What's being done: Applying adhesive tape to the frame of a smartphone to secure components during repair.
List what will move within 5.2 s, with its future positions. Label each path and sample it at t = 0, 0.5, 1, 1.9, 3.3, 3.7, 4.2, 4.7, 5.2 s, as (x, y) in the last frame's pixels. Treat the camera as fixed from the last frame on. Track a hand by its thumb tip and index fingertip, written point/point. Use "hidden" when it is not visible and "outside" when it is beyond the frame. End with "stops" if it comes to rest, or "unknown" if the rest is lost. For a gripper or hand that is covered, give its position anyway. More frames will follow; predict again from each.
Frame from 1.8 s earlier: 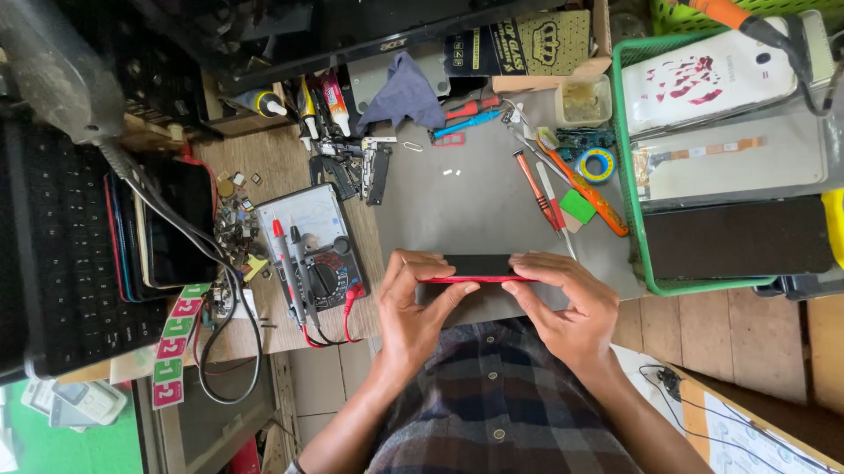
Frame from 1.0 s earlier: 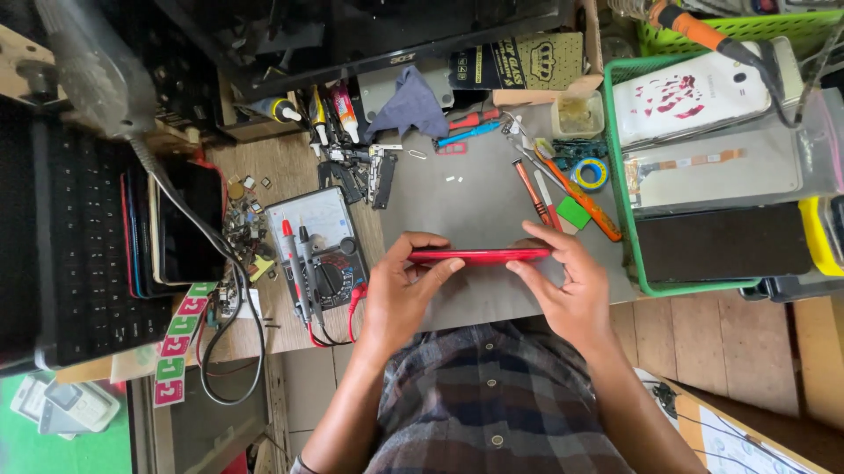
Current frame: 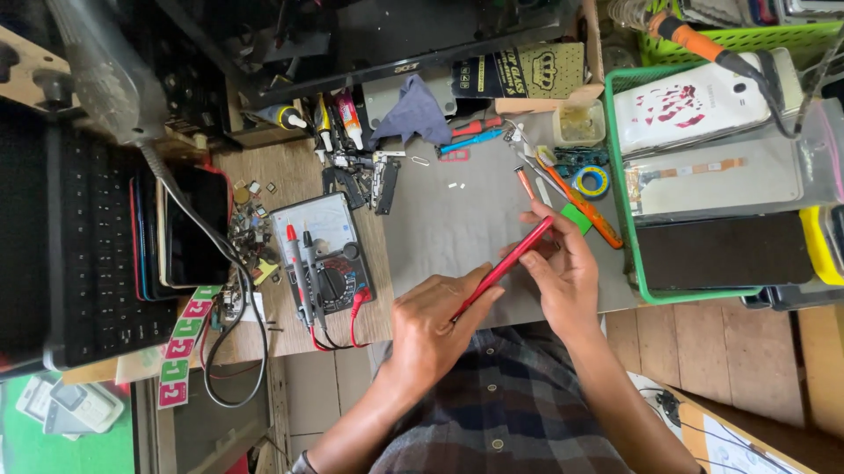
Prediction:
red smartphone: (502, 269) (507, 270) (515, 273) (510, 286) (505, 283) (504, 291) (494, 295) (501, 308) (487, 282)
left hand: (503, 288)/(496, 266) (506, 301)/(501, 258) (501, 299)/(509, 268) (469, 301)/(490, 276) (488, 279)/(485, 267) (502, 286)/(507, 274) (512, 265)/(495, 267) (464, 305)/(510, 244) (430, 234)/(447, 222)
right hand: (524, 252)/(538, 205) (541, 241)/(547, 198) (536, 262)/(560, 219) (545, 273)/(555, 259) (498, 277)/(521, 266) (505, 282)/(495, 285) (514, 263)/(511, 299) (498, 254)/(497, 274) (474, 347)/(486, 273)

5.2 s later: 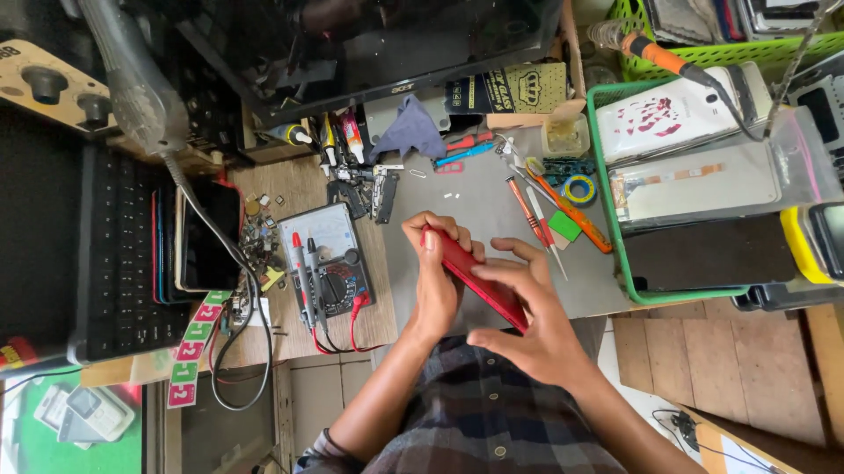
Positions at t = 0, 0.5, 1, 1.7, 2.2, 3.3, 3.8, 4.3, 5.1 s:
red smartphone: (476, 278) (475, 276) (474, 275) (473, 275) (469, 274) (467, 279) (462, 278) (460, 284) (448, 290)
left hand: (422, 233)/(440, 225) (466, 260)/(445, 230) (461, 264)/(436, 231) (461, 265)/(435, 232) (457, 262)/(431, 233) (460, 271)/(425, 238) (458, 277)/(421, 244) (455, 281)/(425, 258) (444, 285)/(413, 265)
right hand: (463, 339)/(475, 270) (483, 307)/(469, 273) (472, 312)/(482, 287) (469, 311)/(486, 299) (472, 307)/(482, 292) (476, 307)/(476, 286) (482, 300)/(483, 288) (473, 309)/(488, 301) (463, 318)/(471, 307)

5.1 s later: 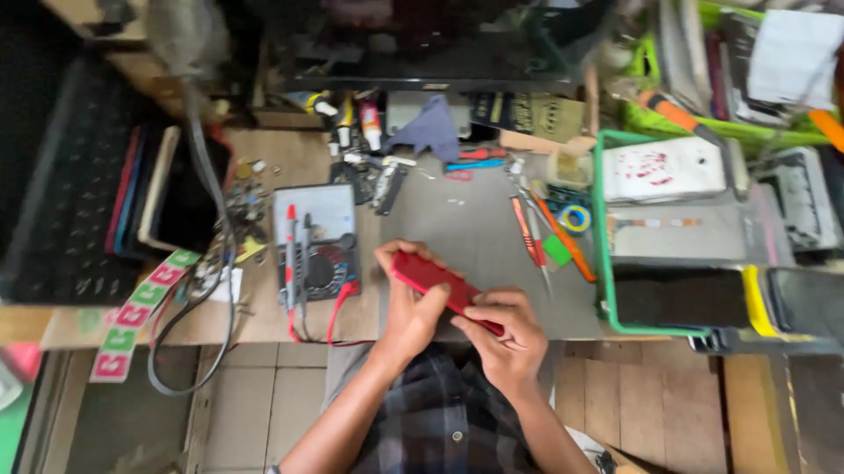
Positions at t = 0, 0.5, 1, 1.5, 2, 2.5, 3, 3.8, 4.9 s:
red smartphone: (446, 291) (452, 292) (449, 295) (445, 323) outside outside outside outside outside
left hand: (442, 286)/(415, 259) (440, 286)/(414, 259) (438, 291)/(412, 262) (445, 323)/(400, 265) outside outside outside outside outside
right hand: (455, 322)/(468, 310) (459, 323)/(472, 315) (456, 330)/(470, 322) (477, 370)/(485, 368) outside outside outside outside unknown

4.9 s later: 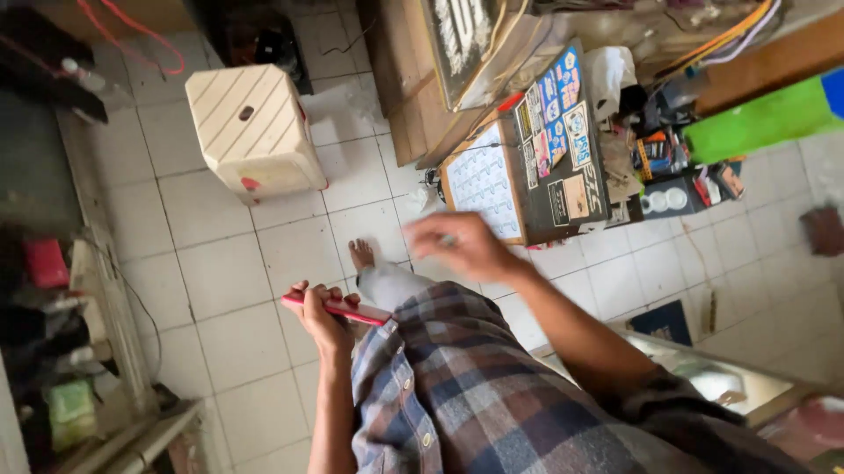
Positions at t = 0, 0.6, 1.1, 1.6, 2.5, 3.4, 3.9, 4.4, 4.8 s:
red smartphone: (338, 309) (359, 294) (374, 263) (382, 255) (377, 229) (179, 144) outside outside outside
roll of cream masking tape: hidden hidden hidden hidden (705, 106) outside outside outside outside
left hand: (328, 291)/(301, 287) (338, 291)/(324, 286) (357, 253)/(342, 255) (369, 240)/(350, 239) (361, 211)/(346, 203) (150, 112)/(133, 116) outside outside outside
right hand: (415, 245)/(405, 238) (621, 155)/(631, 162) (626, 165)/(625, 160) (635, 140)/(638, 142) (756, 107)/(720, 135) outside outside outside outside

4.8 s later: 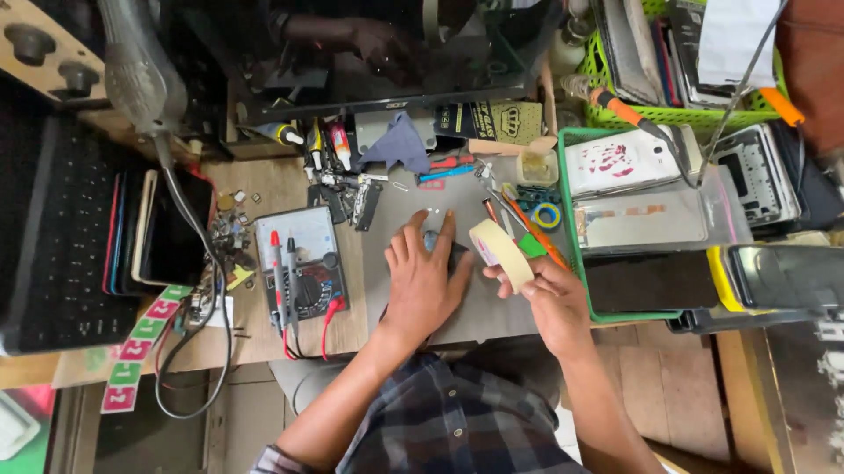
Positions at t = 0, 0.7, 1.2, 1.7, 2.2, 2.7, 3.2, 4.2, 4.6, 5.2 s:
roll of cream masking tape: (501, 255) (505, 388) (492, 392) (501, 399) (502, 345) (505, 346) (506, 345) (460, 282) stops
left hand: (466, 267)/(451, 220) (487, 393)/(476, 395) (491, 404)/(483, 403) (485, 409)/(484, 401) (478, 349)/(487, 312) (492, 360)/(489, 338) (506, 362)/(494, 349) (484, 326)/(480, 303) stops
right hand: (521, 287)/(507, 278) (533, 392)/(536, 401) (513, 408)/(505, 418) (527, 417)/(523, 431) (509, 378)/(492, 376) (506, 385)/(508, 357) (504, 384)/(503, 346) (490, 320)/(500, 312) stops

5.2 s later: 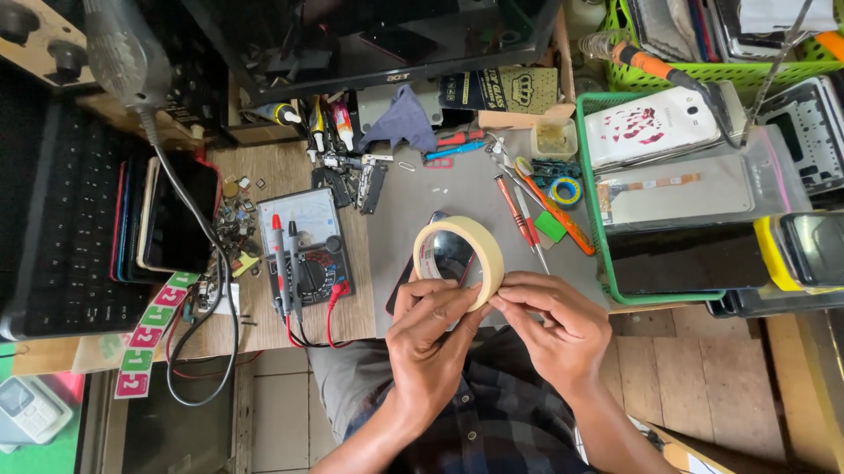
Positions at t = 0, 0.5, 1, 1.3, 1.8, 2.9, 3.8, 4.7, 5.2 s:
left hand: (489, 309)/(479, 287) (486, 312)/(478, 288) (491, 307)/(481, 289) (489, 308)/(481, 289) (492, 308)/(485, 288) (480, 308)/(477, 281) (479, 306)/(475, 276) (477, 304)/(469, 271) (470, 303)/(460, 270)
right hand: (495, 302)/(501, 293) (494, 302)/(499, 294) (499, 299)/(502, 286) (493, 300)/(498, 295) (502, 298)/(503, 285) (494, 295)/(502, 277) (487, 300)/(500, 269) (502, 286)/(500, 278) (495, 300)/(491, 292)

